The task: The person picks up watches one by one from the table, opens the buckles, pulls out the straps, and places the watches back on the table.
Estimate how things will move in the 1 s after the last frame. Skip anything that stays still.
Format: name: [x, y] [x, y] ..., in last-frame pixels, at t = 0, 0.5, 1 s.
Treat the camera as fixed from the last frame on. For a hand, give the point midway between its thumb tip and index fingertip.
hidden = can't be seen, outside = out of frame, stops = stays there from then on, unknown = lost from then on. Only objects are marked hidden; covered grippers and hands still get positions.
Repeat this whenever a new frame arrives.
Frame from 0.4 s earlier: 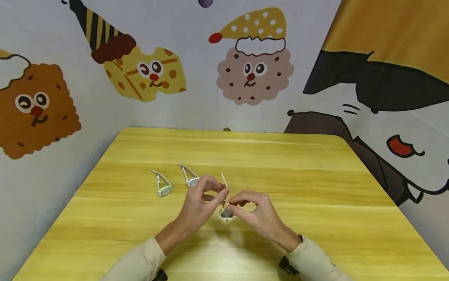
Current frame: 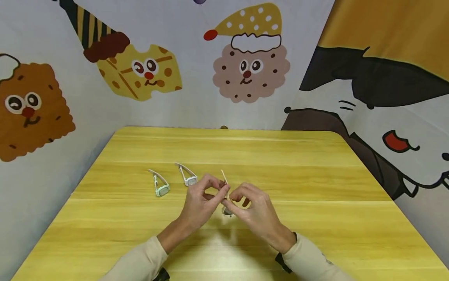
cream-strapped digital watch: [227, 205] [246, 179] [259, 172]
left hand: [225, 191] [219, 182] [206, 181]
right hand: [228, 204] [247, 178] [261, 169]

